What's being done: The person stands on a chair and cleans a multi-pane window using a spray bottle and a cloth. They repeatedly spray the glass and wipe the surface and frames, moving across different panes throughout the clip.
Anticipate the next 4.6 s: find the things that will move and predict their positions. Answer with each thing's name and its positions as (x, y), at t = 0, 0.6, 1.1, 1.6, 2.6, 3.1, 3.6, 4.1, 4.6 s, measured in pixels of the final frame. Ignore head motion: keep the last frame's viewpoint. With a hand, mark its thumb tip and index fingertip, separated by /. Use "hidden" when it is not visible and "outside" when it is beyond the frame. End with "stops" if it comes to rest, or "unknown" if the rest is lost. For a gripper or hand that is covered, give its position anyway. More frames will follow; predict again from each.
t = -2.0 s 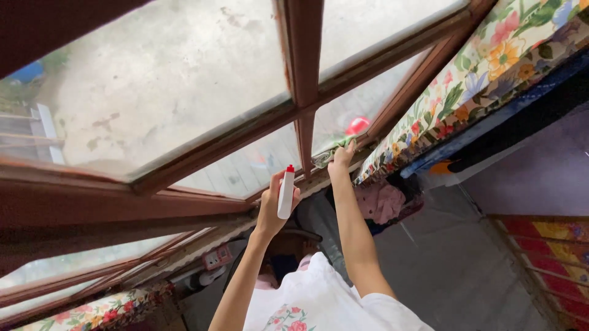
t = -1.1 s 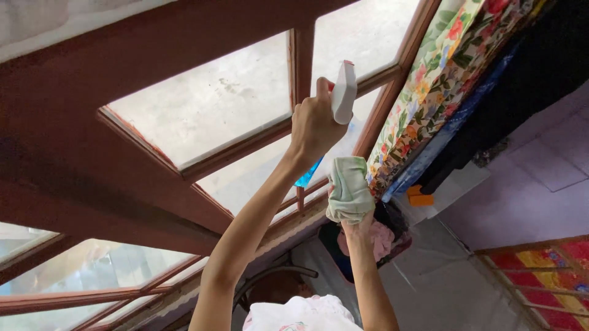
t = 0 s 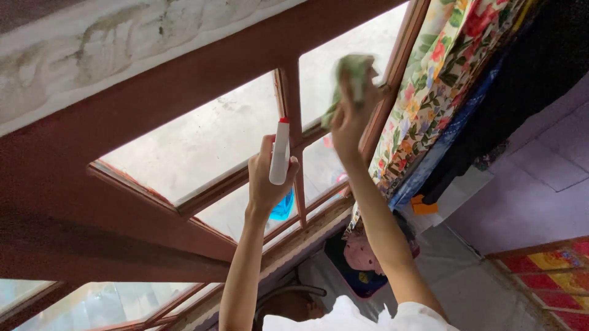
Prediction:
white and blue spray bottle with red nozzle: (280, 170) (278, 172) (278, 171) (280, 171) (278, 169) (279, 169) (261, 194) (203, 216) (168, 259)
green and white cloth: (351, 85) (359, 65) (316, 89) (389, 75) (356, 133) (363, 126) (318, 184) (258, 166) (253, 124)
left hand: (294, 158)/(284, 146) (295, 163)/(285, 145) (293, 158)/(286, 144) (300, 161)/(288, 140) (294, 164)/(287, 141) (296, 168)/(286, 143) (272, 185)/(262, 168) (221, 202)/(196, 186) (187, 239)/(160, 227)
right hand: (346, 92)/(350, 71) (350, 75)/(351, 54) (313, 97)/(323, 78) (389, 72)/(389, 52) (347, 140)/(348, 126) (360, 134)/(361, 118) (323, 180)/(320, 167) (267, 173)/(250, 160) (253, 139)/(237, 115)

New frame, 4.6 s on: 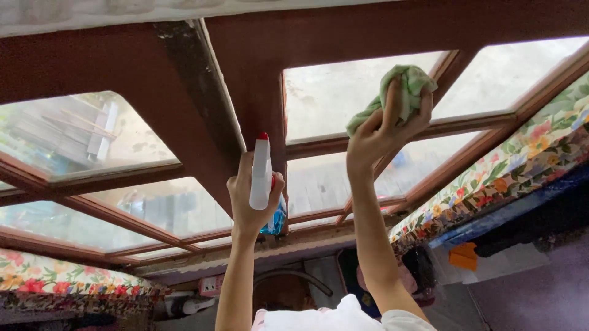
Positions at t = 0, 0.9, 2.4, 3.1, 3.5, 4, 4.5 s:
white and blue spray bottle with red nozzle: (263, 186) (264, 207) (275, 201) (276, 196) (276, 198) (274, 201) (230, 215)
green and white cloth: (396, 97) (317, 97) (382, 125) (320, 104) (414, 93) (404, 93) (330, 134)
left hand: (283, 177)/(270, 156) (280, 196)/(264, 181) (287, 189)/(272, 174) (292, 186)/(273, 170) (293, 184)/(276, 172) (289, 189)/(276, 176) (244, 207)/(233, 185)
right hand: (387, 111)/(385, 84) (297, 95)/(298, 84) (367, 119)/(377, 109) (399, 99)/(399, 79) (408, 97)/(404, 74) (405, 85)/(400, 63) (305, 135)/(315, 123)

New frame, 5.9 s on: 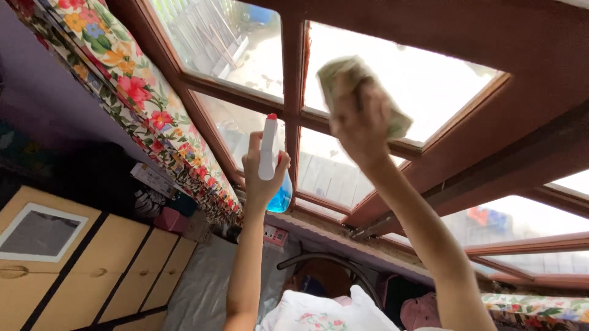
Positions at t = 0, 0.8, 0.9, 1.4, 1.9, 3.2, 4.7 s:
white and blue spray bottle with red nozzle: (271, 165) (269, 201) (268, 205) (269, 206) (280, 204) (285, 228) (291, 220)
green and white cloth: (359, 95) (365, 79) (347, 110) (331, 77) (440, 102) (363, 132) (332, 202)
left hand: (284, 153)/(273, 140) (280, 195)/(271, 182) (281, 196)/(272, 183) (282, 192)/(274, 184) (291, 198)/(284, 185) (295, 221)/(287, 208) (297, 214)/(295, 206)
right hand: (346, 102)/(342, 82) (339, 93)/(358, 67) (329, 108)/(335, 91) (316, 77)/(343, 49) (424, 105)/(422, 80) (336, 128)/(336, 127) (319, 209)/(321, 203)

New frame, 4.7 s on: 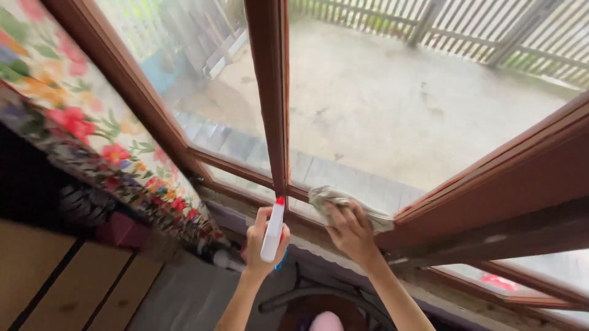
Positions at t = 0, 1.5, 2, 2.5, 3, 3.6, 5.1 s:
white and blue spray bottle with red nozzle: (273, 236) (230, 276) (250, 256) (227, 218) (198, 200) (196, 205) (193, 202)
green and white cloth: (348, 208) (322, 284) (311, 316) (280, 263) (252, 202) (256, 196) (227, 190)
left hand: (285, 225)/(282, 212) (240, 273)/(239, 262) (261, 250)/(258, 241) (237, 212)/(232, 202) (209, 193)/(205, 185) (211, 202)/(204, 185) (203, 199)/(205, 193)
right hand: (324, 219)/(328, 208) (329, 280)/(339, 272) (319, 314)/(330, 305) (283, 261)/(285, 253) (243, 203)/(241, 201) (243, 198)/(242, 194) (218, 190)/(220, 192)

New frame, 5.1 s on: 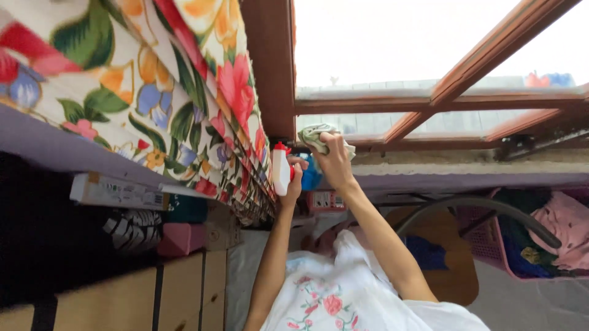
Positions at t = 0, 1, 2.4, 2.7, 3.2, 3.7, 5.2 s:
white and blue spray bottle with red nozzle: (289, 170) (293, 172) (300, 166) (300, 167) (292, 160) (289, 165) (412, 161)
green and white cloth: (324, 141) (336, 141) (367, 146) (356, 137) (332, 140) (330, 150) (440, 122)
left hand: (299, 162)/(299, 155) (305, 164)/(298, 154) (312, 160)/(301, 143) (312, 162)/(300, 144) (307, 156)/(291, 139) (302, 157)/(292, 142) (424, 155)/(424, 135)
right hand: (313, 145)/(317, 146) (321, 145)/(328, 150) (365, 145)/(357, 143) (351, 133)/(345, 133) (325, 142)/(323, 143) (313, 144)/(316, 146) (432, 124)/(447, 120)

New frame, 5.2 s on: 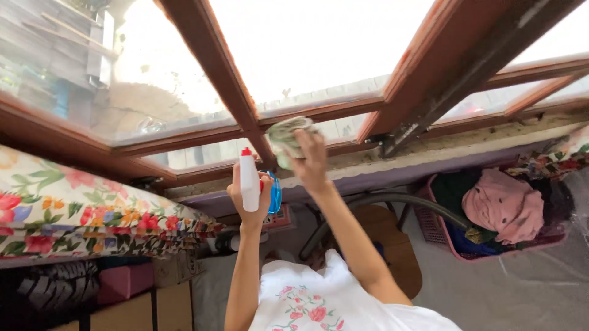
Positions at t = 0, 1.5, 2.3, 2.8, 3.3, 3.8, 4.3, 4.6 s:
white and blue spray bottle with red nozzle: (254, 184) (287, 178) (362, 153) (324, 162) (292, 173) stops
green and white cloth: (289, 139) (372, 149) (383, 168) (396, 109) (462, 37) (418, 102) (381, 123) (475, 29)
left hand: (268, 175)/(258, 158) (297, 170)/(294, 160) (374, 159)/(368, 133) (336, 162)/(333, 142) (305, 166)/(295, 156) (299, 164)/(293, 152) (297, 165)/(292, 150) (302, 164)/(293, 153)
right hand: (285, 142)/(291, 136) (387, 141)/(386, 132) (393, 161)/(393, 150) (395, 112)/(394, 101) (452, 49)/(455, 29) (416, 103)/(415, 76) (375, 131)/(391, 116) (463, 47)/(475, 20)

